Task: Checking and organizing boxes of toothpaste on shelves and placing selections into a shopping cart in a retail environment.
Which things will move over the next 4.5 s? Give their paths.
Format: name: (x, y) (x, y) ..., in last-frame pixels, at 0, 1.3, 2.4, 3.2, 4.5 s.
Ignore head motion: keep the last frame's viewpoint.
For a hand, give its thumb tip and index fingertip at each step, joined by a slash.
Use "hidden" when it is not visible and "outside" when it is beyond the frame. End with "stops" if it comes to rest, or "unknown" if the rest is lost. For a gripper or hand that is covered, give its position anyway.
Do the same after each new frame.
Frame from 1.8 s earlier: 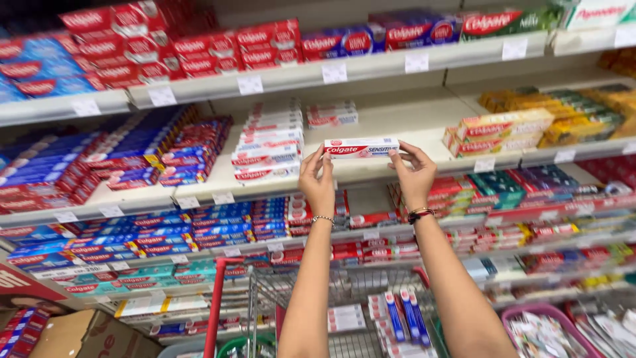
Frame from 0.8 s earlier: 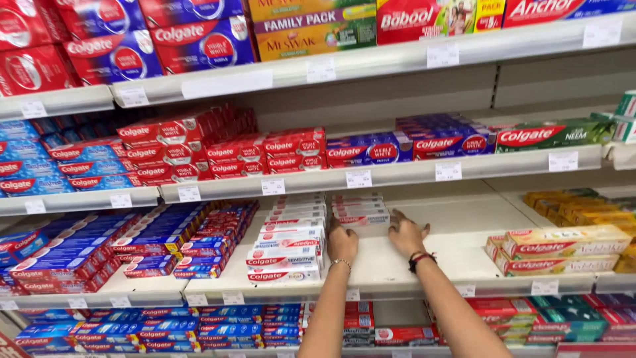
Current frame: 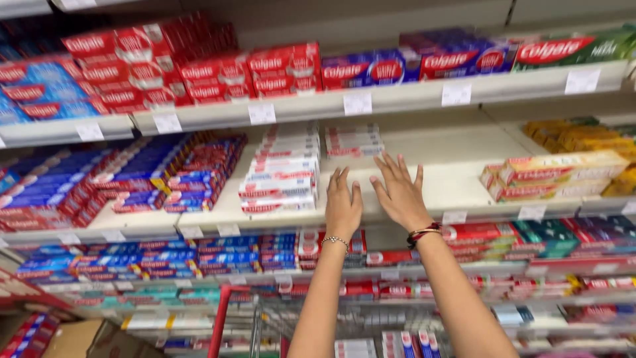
white Colgate Sensitive toothpaste box: (356, 356) (356, 356) outside (377, 314) (367, 173)
left hand: (357, 183)/(347, 167) outside outside (350, 321)/(345, 306) (343, 188)/(334, 165)
right hand: (373, 180)/(377, 157) (385, 357)/(388, 349) outside (403, 325)/(408, 314) (399, 177)/(401, 167)

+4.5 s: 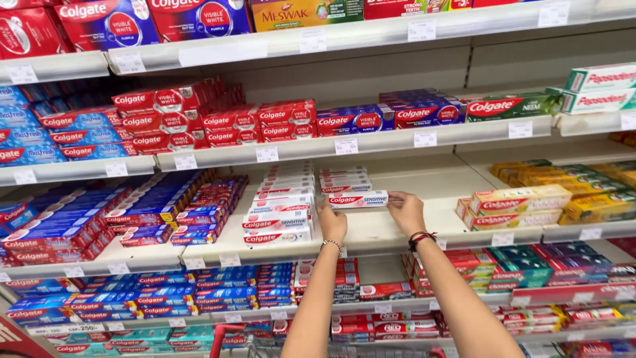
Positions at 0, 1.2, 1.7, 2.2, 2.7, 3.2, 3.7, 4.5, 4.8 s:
white Colgate Sensitive toothpaste box: (358, 200) (340, 198) stops
white Colgate Sensitive toothpaste box: outside outside outside outside outside outside outside (361, 249) (358, 209)
left hand: (336, 215)/(327, 193) (360, 233)/(352, 214) (351, 344)/(346, 320) outside outside outside outside (326, 254)/(317, 241) (327, 218)/(322, 205)
right hand: (387, 203)/(389, 194) (371, 233)/(373, 209) (361, 345)/(361, 319) outside outside outside outside (391, 258)/(400, 248) (388, 213)/(393, 204)

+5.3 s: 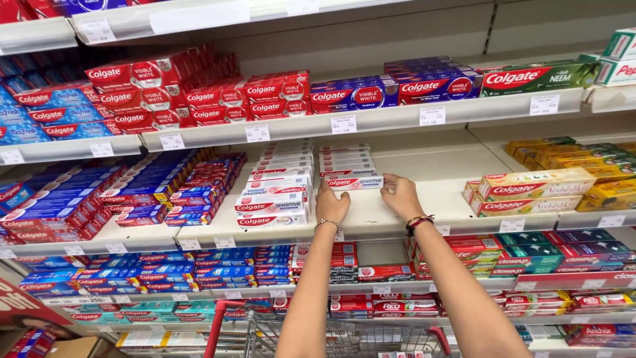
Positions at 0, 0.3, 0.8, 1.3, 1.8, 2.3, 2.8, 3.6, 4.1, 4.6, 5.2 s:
white Colgate Sensitive toothpaste box: (356, 353) (356, 353) (356, 353) (356, 353) (356, 353) (356, 353) outside (367, 337) (376, 249) (371, 185) (362, 186)
left hand: (345, 192)/(322, 178) (349, 190)/(320, 175) (361, 202)/(349, 181) (342, 283)/(334, 258) outside/(327, 340) outside/(319, 353) outside (337, 339)/(333, 332) (336, 267)/(330, 249) (335, 199)/(332, 186) (344, 199)/(325, 179)
right hand: (383, 188)/(383, 175) (380, 191)/(380, 173) (376, 198)/(380, 175) (356, 284)/(359, 260) outside/(365, 342) (365, 352)/(377, 340) outside/(375, 350) (390, 334)/(395, 320) (411, 267)/(418, 253) (406, 197)/(415, 184) (390, 194)/(392, 175)

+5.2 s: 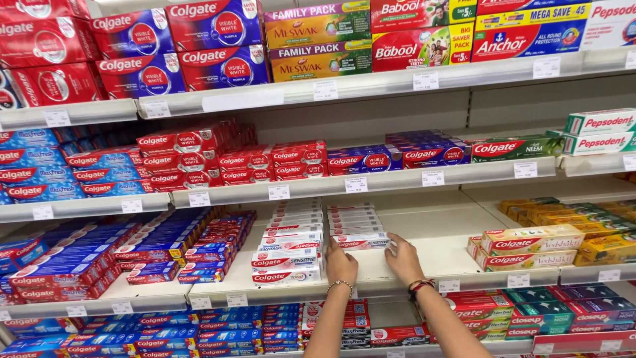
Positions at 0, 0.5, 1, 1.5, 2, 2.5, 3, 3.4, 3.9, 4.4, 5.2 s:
blue and red Colgate toothpaste box: outside outside outside outside outside outside outside outside (376, 277) (369, 251) (367, 254)
left hand: (347, 254)/(330, 236) (354, 257)/(333, 235) (390, 324)/(382, 299) outside outside outside outside outside/(361, 353) (346, 282)/(336, 280) (344, 265)/(335, 250) (346, 268)/(332, 252)
right hand: (387, 249)/(388, 232) (391, 247)/(389, 230) (406, 320)/(407, 295) outside outside outside outside outside (416, 289)/(421, 274) (401, 256)/(404, 244) (394, 259)/(395, 251)

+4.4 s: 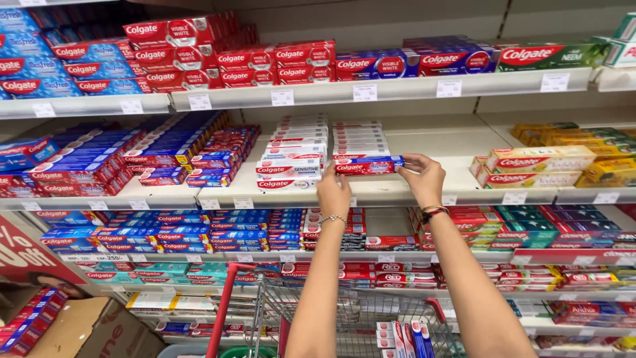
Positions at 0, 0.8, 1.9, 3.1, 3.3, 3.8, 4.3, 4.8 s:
blue and red Colgate toothpaste box: (418, 340) (418, 340) (418, 340) (407, 352) (408, 345) (398, 314) (390, 233) (381, 190)
left hand: (341, 174)/(333, 160) (344, 179)/(332, 164) (368, 220)/(373, 203) (409, 331)/(403, 319) (406, 319)/(401, 315) (374, 302)/(372, 289) (360, 236)/(352, 228) (347, 198)/(338, 186)
right hand: (399, 168)/(403, 157) (392, 172)/(394, 164) (409, 212)/(413, 205) outside outside (430, 336)/(428, 333) (437, 250)/(433, 241) (418, 197)/(425, 189)

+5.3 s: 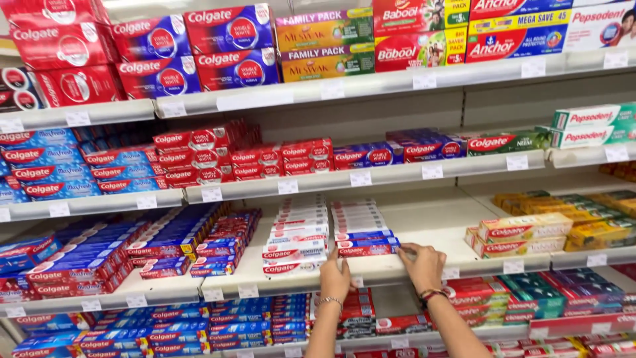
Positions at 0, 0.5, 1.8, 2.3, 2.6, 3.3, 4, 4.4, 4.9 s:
blue and red Colgate toothpaste box: (368, 248) (368, 245) (357, 258) stops
blue and red Colgate toothpaste box: outside outside outside outside outside outside (363, 282) (360, 276) (360, 273)
left hand: (346, 259)/(339, 243) (349, 260)/(335, 247) outside outside outside outside (325, 298)/(317, 280) (327, 289)/(321, 274) (331, 292)/(320, 277)
right hand: (397, 250)/(401, 246) (398, 251)/(404, 248) outside outside outside outside (405, 287)/(409, 275) (394, 282)/(400, 275) (393, 277)/(398, 273)

